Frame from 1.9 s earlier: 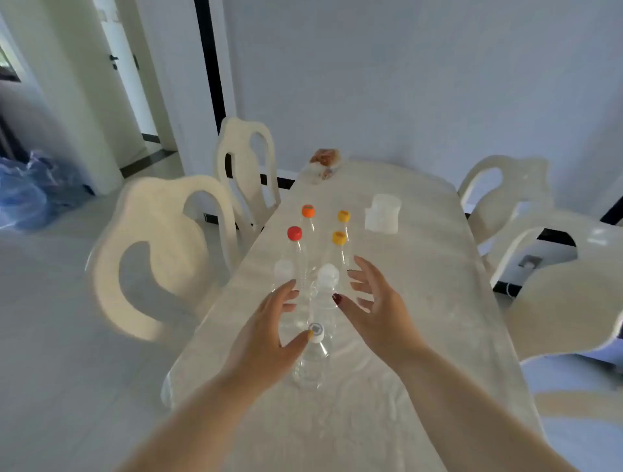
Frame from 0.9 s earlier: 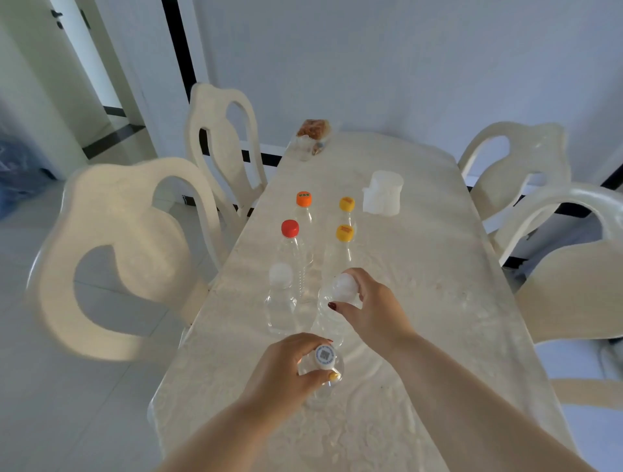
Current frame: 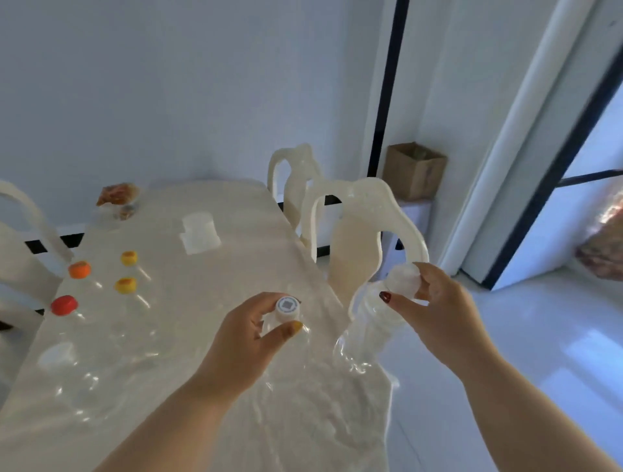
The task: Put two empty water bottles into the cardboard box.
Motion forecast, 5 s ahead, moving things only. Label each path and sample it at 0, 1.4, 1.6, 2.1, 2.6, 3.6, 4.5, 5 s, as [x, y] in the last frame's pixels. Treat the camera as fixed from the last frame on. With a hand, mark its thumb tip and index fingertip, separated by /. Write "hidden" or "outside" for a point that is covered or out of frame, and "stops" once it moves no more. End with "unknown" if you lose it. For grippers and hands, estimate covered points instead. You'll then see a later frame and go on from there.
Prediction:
small clear bottle with printed white cap: [287, 343] [491, 134] [475, 117] [434, 110] [409, 149] hidden [404, 158] [404, 158]
clear bottle with translucent cap: [375, 321] [520, 139] [498, 122] [446, 115] [417, 149] [411, 159] [437, 110] hidden
left hand: [298, 320]/[298, 304] [495, 124]/[493, 119] [474, 110]/[475, 104] [436, 105]/[435, 100] [411, 145]/[410, 143] [397, 156]/[398, 158] [419, 110]/[413, 98] [457, 106]/[456, 86]
right hand: [383, 297]/[395, 276] [519, 127]/[522, 119] [497, 111]/[499, 105] [446, 108]/[448, 104] [417, 144]/[418, 145] [413, 154]/[411, 151] [441, 104]/[441, 98] [480, 103]/[488, 85]

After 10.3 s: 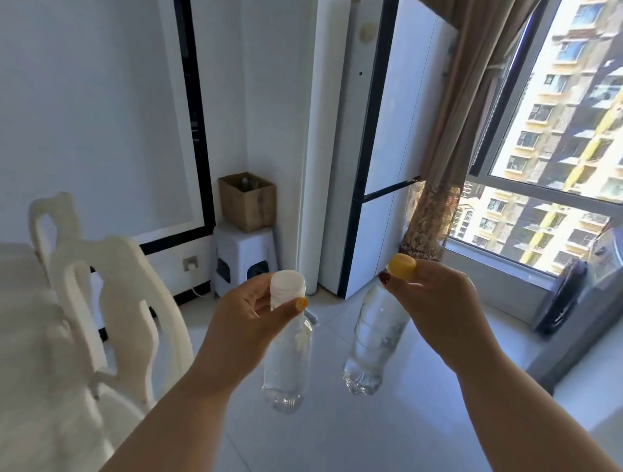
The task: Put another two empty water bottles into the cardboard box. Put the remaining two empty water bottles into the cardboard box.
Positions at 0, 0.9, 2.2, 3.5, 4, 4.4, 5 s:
clear bottle with wide white cap: [287, 346] [287, 171] [242, 164] hidden [240, 197] stops
clear bottle with yellow cap: [377, 328] [317, 171] [253, 163] [253, 194] [252, 185] [249, 164] hidden
left hand: [306, 303]/[298, 280] [291, 160]/[284, 156] [246, 163]/[241, 158] [238, 194]/[239, 193] [241, 183]/[238, 178] [228, 157]/[224, 151] [216, 123]/[206, 111]
right hand: [384, 274]/[393, 285] [314, 150]/[319, 154] [250, 153]/[253, 159] [251, 188]/[251, 187] [249, 180]/[248, 175] [246, 155]/[246, 149] [245, 130]/[244, 116]

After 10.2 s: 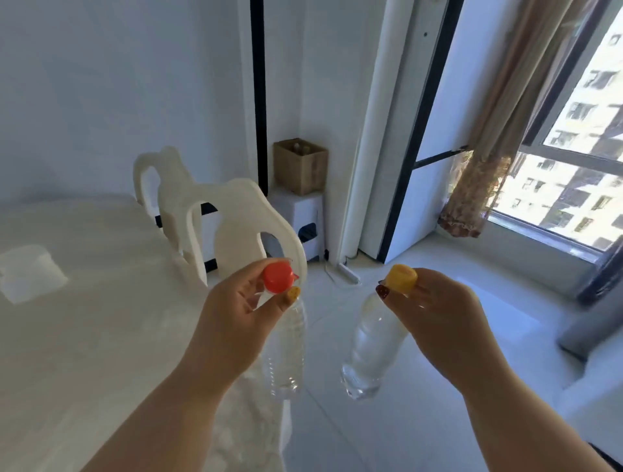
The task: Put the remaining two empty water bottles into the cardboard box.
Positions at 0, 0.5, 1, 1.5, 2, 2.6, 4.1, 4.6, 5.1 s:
ribbed clear bottle with red cap: [284, 333] [437, 259] [408, 174] [374, 141] [338, 120] [310, 111] hidden [304, 159] [304, 157]
curvy clear bottle with yellow cap: [376, 334] [498, 264] [447, 177] [398, 138] [358, 117] [323, 111] [314, 156] stops
left hand: [302, 289]/[298, 269] [470, 216]/[459, 203] [425, 148]/[421, 139] [384, 120]/[376, 111] [342, 106]/[340, 97] [312, 103]/[311, 96] [301, 160]/[301, 159] stops
right hand: [382, 291]/[384, 292] [504, 223]/[517, 231] [449, 152]/[453, 155] [397, 120]/[403, 124] [355, 103]/[359, 105] [321, 101]/[323, 105] [315, 155]/[314, 153] stops

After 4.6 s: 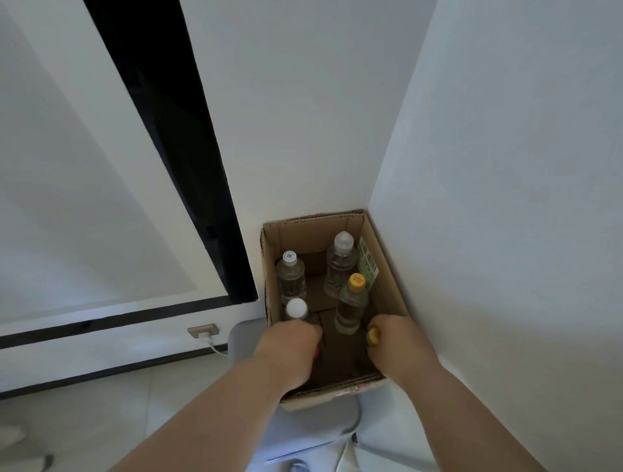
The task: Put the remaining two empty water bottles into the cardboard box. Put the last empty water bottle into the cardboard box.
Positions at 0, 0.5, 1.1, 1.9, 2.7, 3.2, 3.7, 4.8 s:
ribbed clear bottle with red cap: [316, 352] [313, 361] [310, 372] [310, 372] hidden hidden hidden hidden
curvy clear bottle with yellow cap: [366, 350] [362, 352] [359, 361] hidden hidden hidden hidden hidden
left hand: [302, 344]/[312, 343] [301, 357]/[307, 354] [300, 337]/[293, 275] unknown
right hand: [374, 342]/[367, 337] [375, 343]/[359, 333] [355, 328]/[348, 300] unknown

